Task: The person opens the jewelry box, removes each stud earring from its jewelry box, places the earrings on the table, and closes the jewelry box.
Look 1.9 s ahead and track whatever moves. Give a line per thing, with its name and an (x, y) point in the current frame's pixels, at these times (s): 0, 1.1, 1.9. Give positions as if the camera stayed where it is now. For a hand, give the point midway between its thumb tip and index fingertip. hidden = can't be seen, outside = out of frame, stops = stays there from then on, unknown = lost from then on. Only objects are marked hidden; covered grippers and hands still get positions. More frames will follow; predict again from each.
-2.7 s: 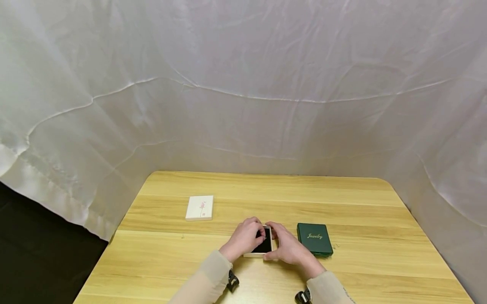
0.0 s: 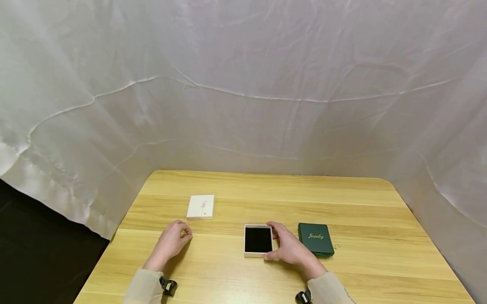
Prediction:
left hand: (193, 237) (194, 215) (200, 206)

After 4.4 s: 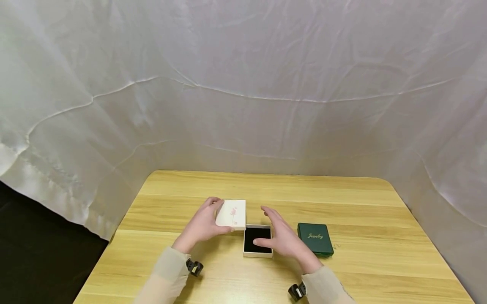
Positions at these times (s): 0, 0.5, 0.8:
white jewelry box lid with pink print: (231, 215) (243, 223) (247, 226)
left hand: (230, 215) (241, 222) (242, 226)

